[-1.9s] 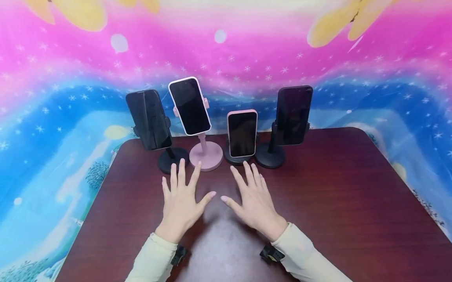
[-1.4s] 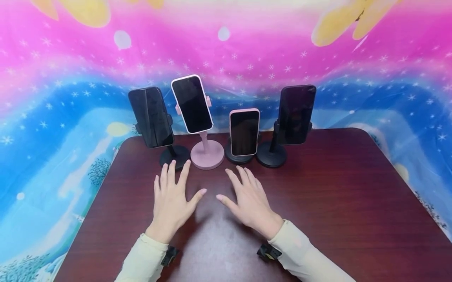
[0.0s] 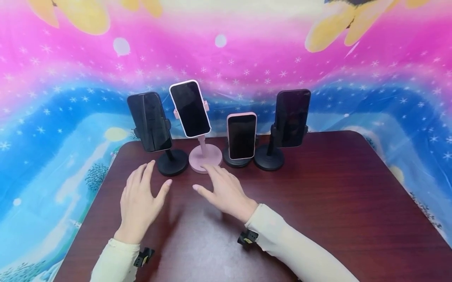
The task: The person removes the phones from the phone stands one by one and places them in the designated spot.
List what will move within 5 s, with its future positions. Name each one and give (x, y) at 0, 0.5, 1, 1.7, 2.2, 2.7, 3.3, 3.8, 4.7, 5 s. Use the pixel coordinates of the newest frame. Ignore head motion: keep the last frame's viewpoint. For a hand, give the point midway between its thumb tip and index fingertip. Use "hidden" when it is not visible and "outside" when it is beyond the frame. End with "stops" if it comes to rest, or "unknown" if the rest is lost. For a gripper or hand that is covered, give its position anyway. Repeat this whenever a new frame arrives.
black phone stand with round base: (170, 157) (170, 157) (170, 157) (170, 157) (170, 157) (170, 157) (169, 158) (170, 158) (167, 163) (167, 166)
left hand: (163, 172) (149, 163) (141, 155) (135, 141) (138, 131) (146, 128) (145, 129) (145, 131) (143, 134) (145, 138)
right hand: (200, 176) (191, 169) (184, 159) (174, 145) (170, 134) (168, 131) (167, 131) (166, 132) (165, 135) (168, 138)

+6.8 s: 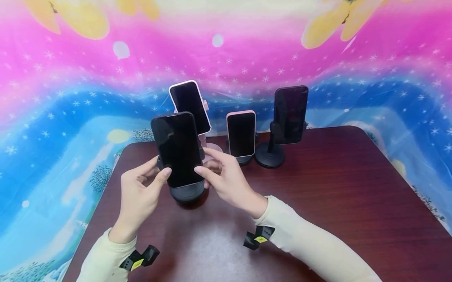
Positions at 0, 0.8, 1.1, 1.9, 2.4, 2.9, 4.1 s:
black smartphone: (178, 150) (198, 155) (209, 156) (226, 158) (233, 160) (241, 163) (243, 164)
black phone stand with round base: (187, 190) (200, 197) (207, 197) (220, 199) (228, 200) (234, 202) (236, 201)
left hand: (170, 161) (190, 166) (200, 167) (216, 170) (225, 172) (231, 174) (233, 175)
right hand: (199, 160) (216, 167) (225, 168) (242, 172) (249, 174) (256, 176) (258, 177)

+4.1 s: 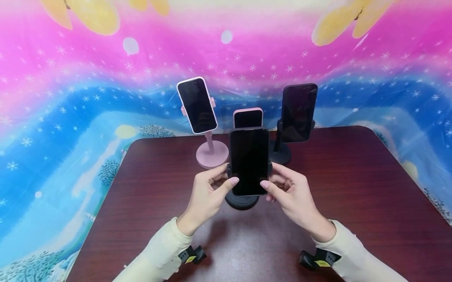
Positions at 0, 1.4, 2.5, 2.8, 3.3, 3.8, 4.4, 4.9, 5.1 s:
right hand: (264, 175) (271, 163) (252, 143) stops

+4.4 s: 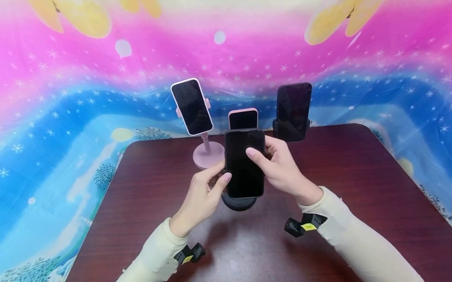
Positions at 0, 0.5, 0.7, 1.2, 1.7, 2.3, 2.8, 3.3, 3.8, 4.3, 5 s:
black smartphone: (245, 163) (245, 163) (245, 163) (243, 162) (242, 160) (242, 158) (242, 157) (242, 156) (242, 155) (242, 152) (242, 149)
black phone stand with round base: (239, 200) (239, 200) (239, 200) (239, 199) (238, 199) (238, 197) (238, 196) (238, 195) (238, 194) (238, 192) (237, 190)
right hand: (245, 147) (245, 145) (245, 145) (243, 144) (242, 142) (243, 139) (243, 138) (243, 137) (243, 134) (243, 132) (243, 128)

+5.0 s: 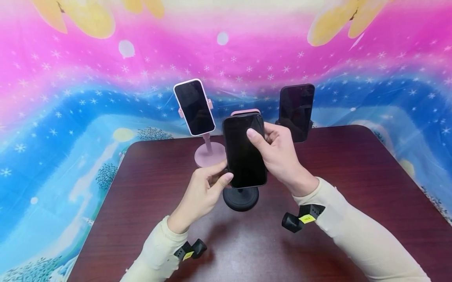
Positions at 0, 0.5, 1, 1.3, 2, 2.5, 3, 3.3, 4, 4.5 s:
black smartphone: (245, 150) (245, 149) (245, 148) (245, 147) (248, 136) (265, 116) (270, 121) (276, 124) (288, 133) (294, 143)
right hand: (246, 129) (246, 128) (247, 129) (247, 128) (253, 113) (272, 94) (276, 98) (281, 101) (293, 109) (298, 118)

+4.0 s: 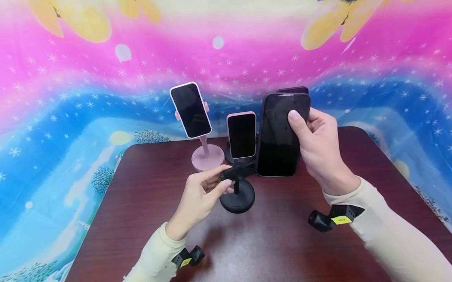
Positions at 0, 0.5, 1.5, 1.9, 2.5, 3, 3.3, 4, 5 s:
black smartphone: (282, 135) (288, 144) (298, 163) (303, 169) (316, 177) (324, 189) (328, 194) (341, 201) (354, 210)
black phone stand with round base: (237, 186) (237, 186) (235, 185) (233, 184) (224, 179) (210, 177) (205, 175) (190, 171) (173, 160)
left hand: (235, 175) (234, 175) (232, 172) (225, 168) (210, 163) (192, 161) (183, 160) (162, 152) (143, 139)
right hand: (287, 111) (292, 120) (302, 143) (307, 150) (320, 159) (327, 173) (331, 178) (345, 183) (356, 193)

